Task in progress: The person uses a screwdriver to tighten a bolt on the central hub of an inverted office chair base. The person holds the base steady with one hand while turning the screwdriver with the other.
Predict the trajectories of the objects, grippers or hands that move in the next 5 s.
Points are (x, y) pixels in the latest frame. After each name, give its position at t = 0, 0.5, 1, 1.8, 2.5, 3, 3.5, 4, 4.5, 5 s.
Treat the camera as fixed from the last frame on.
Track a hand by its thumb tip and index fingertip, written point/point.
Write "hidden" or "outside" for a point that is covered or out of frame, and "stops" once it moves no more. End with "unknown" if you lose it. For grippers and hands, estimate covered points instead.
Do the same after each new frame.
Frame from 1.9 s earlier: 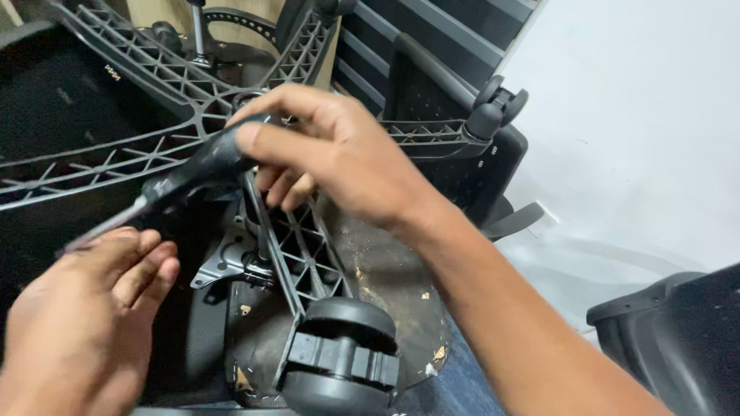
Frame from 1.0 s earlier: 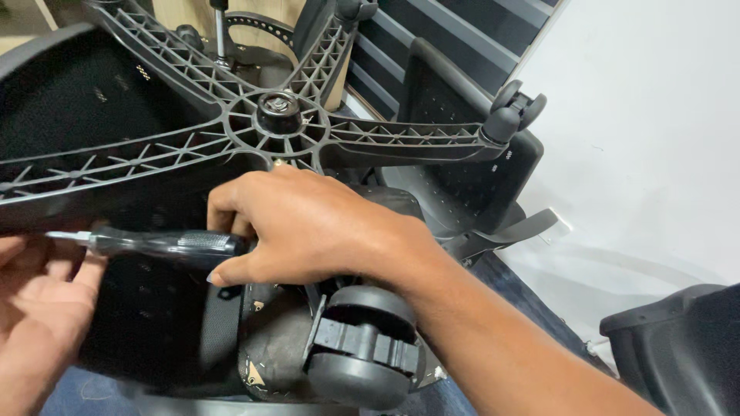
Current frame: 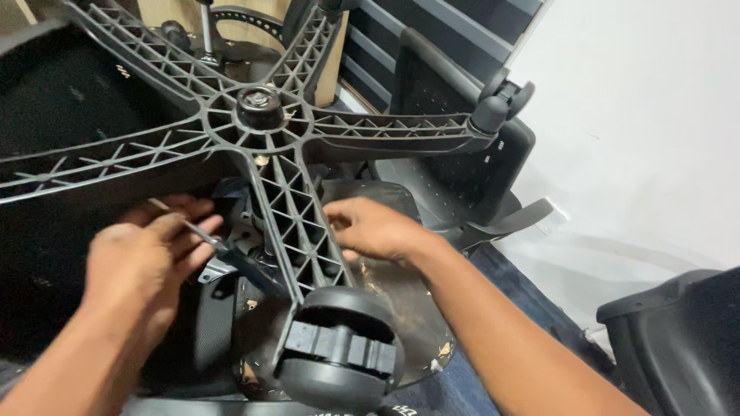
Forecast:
black-handled screwdriver: (231, 257) hidden hidden (265, 261) (263, 258) (262, 255) (301, 254) (336, 254) (328, 229) (319, 200)
left hand: (175, 216)/(186, 208) (272, 218)/(284, 210) (275, 208)/(287, 196) (235, 190)/(244, 188) (242, 199)/(243, 188) (245, 203)/(247, 188) (237, 199)/(238, 189) (255, 194)/(254, 198) (263, 204)/(261, 201) (263, 199)/(261, 204)
right hand: (326, 240)/(313, 235) (301, 266)/(287, 265) (296, 272)/(279, 276) (287, 291)/(279, 280) (279, 306)/(276, 286) (278, 302)/(274, 281) (297, 268)/(288, 260) (328, 241)/(317, 244) (348, 218)/(337, 244) (364, 203)/(357, 223)

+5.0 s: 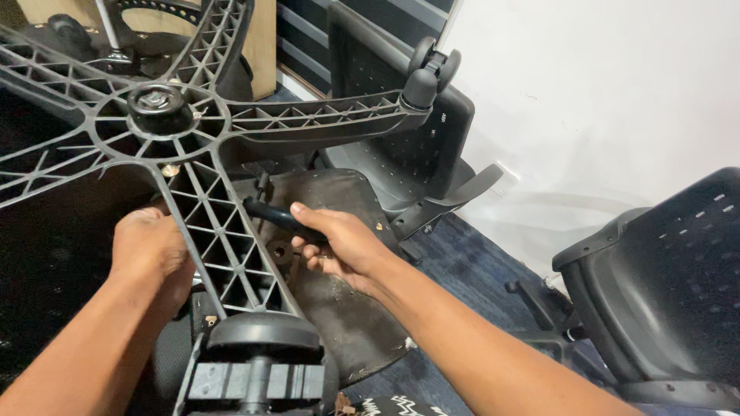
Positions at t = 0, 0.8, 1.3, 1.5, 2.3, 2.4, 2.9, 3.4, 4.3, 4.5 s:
black-handled screwdriver: (252, 208) (264, 196) (254, 183) (253, 184) (247, 177) (245, 177) (254, 178) (274, 185) (293, 188) (291, 195)
left hand: (193, 215)/(191, 221) (213, 194)/(221, 190) (211, 186)/(221, 184) (214, 186)/(223, 184) (195, 197)/(212, 194) (185, 199)/(205, 195) (171, 208)/(181, 209) (220, 184)/(224, 179) (232, 178)/(239, 179) (228, 179)/(237, 179)
right hand: (297, 205)/(295, 227) (312, 199)/(317, 218) (313, 192)/(311, 185) (315, 158)/(321, 203) (298, 164)/(303, 154) (294, 157)/(302, 161) (310, 135)/(311, 157) (338, 165)/(329, 188) (346, 181)/(354, 193) (340, 175)/(346, 216)

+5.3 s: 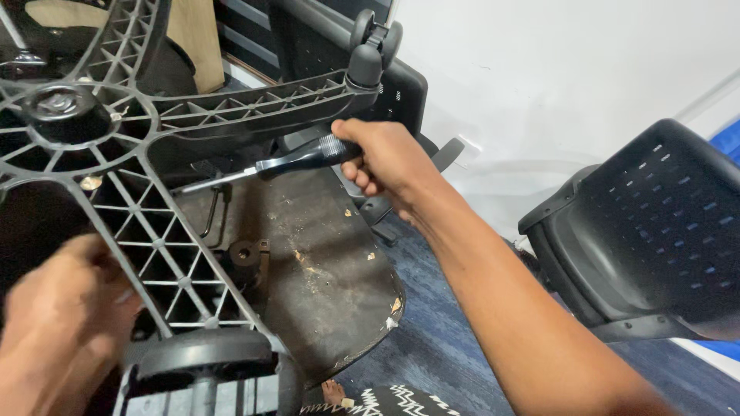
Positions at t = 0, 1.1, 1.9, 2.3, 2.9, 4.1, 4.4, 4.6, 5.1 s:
black-handled screwdriver: (268, 169) (212, 92) (181, 64) (80, 92) outside outside outside outside outside
black five-spoke chair base with casters: (67, 127) (67, 127) (67, 127) (67, 127) (67, 127) (49, 143) (44, 141) (40, 140) (31, 145)
left hand: (87, 249)/(110, 248) (196, 119)/(194, 67) (186, 97)/(168, 45) (102, 122)/(91, 90) (31, 115)/outside outside outside outside outside
right hand: (335, 121)/(342, 157) (297, 46)/(300, 81) outside/(261, 16) (147, 18)/outside (56, 119)/(56, 74) (6, 134)/outside (9, 148)/outside outside outside

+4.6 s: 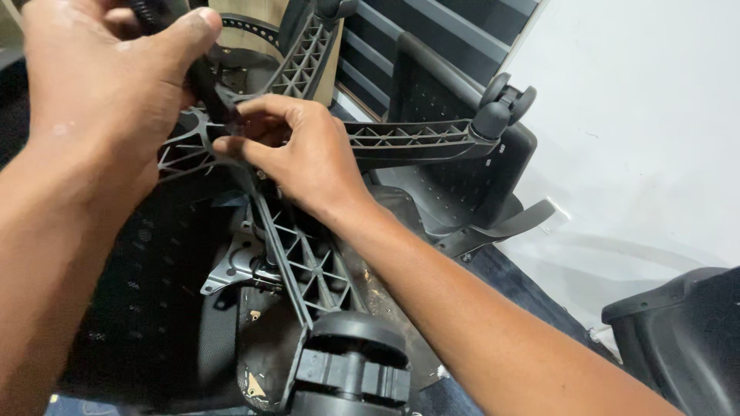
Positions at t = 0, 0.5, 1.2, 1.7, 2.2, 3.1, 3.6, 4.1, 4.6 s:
black-handled screwdriver: (210, 95) (219, 99) (179, 96) (174, 104) (123, 99) (148, 79) (126, 72) (146, 84) (187, 47)
black five-spoke chair base with casters: (254, 129) (250, 133) (245, 126) (241, 127) (241, 132) (234, 134) (216, 137) (226, 139) (266, 126)
left hand: (211, 23)/(194, 17) (201, 27)/(183, 32) (156, 26)/(141, 6) (131, 39)/(106, 8) (48, 42)/(16, 16) (52, 3)/outside outside (105, 23)/outside outside
right hand: (221, 148)/(228, 123) (227, 139)/(237, 99) (201, 136)/(197, 102) (191, 140)/(176, 107) (157, 124)/(146, 99) (162, 109)/(160, 71) (146, 106)/(150, 67) (165, 120)/(180, 81) (199, 67)/(172, 23)

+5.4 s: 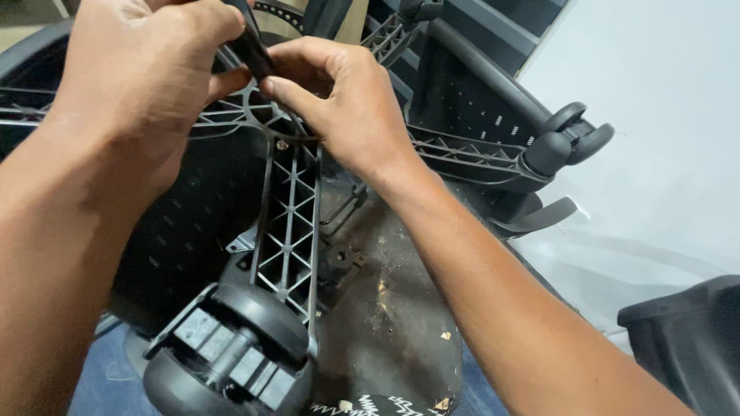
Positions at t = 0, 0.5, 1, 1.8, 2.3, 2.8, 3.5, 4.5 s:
black-handled screwdriver: (257, 60) (248, 68) (301, 32) (331, 88) (318, 86) (319, 42) (296, 62) (306, 64)
black five-spoke chair base with casters: (295, 106) (274, 112) (286, 115) (300, 113) (304, 114) (300, 114) stops
left hand: (237, 21)/(240, 13) (254, 16)/(237, 28) (267, 66)/(266, 14) (310, 113)/(311, 86) (323, 108)/(312, 76) (318, 65)/(312, 40) (295, 82)/(296, 39) (307, 89)/(298, 55)
right hand: (264, 85)/(256, 56) (252, 98)/(256, 75) (308, 34)/(295, 19) (347, 46)/(366, 18) (374, 10)/(360, 10) outside (389, 15)/(380, 5) (362, 4)/(356, 15)

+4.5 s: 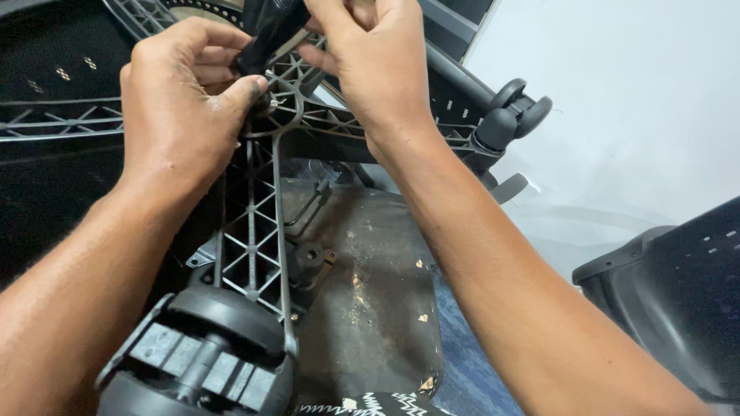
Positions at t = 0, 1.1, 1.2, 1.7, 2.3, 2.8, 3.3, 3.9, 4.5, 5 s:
black-handled screwdriver: (257, 53) (250, 53) (250, 48) outside (226, 22) (210, 28) outside (163, 19) (187, 28) outside
black five-spoke chair base with casters: (250, 104) (250, 104) (248, 104) (257, 104) (257, 104) (246, 85) (138, 89) (150, 83) (172, 91) (166, 75)
left hand: (261, 81)/(248, 44) (254, 73)/(241, 42) (253, 69)/(237, 35) (242, 12)/(225, 14) (230, 51)/(219, 12) (207, 55)/(201, 21) (169, 16)/outside (177, 45)/(163, 15) (207, 61)/(190, 33) (201, 14)/outside
right hand: outside/(306, 1) (268, 7)/outside (273, 1)/outside outside outside outside outside outside outside unknown

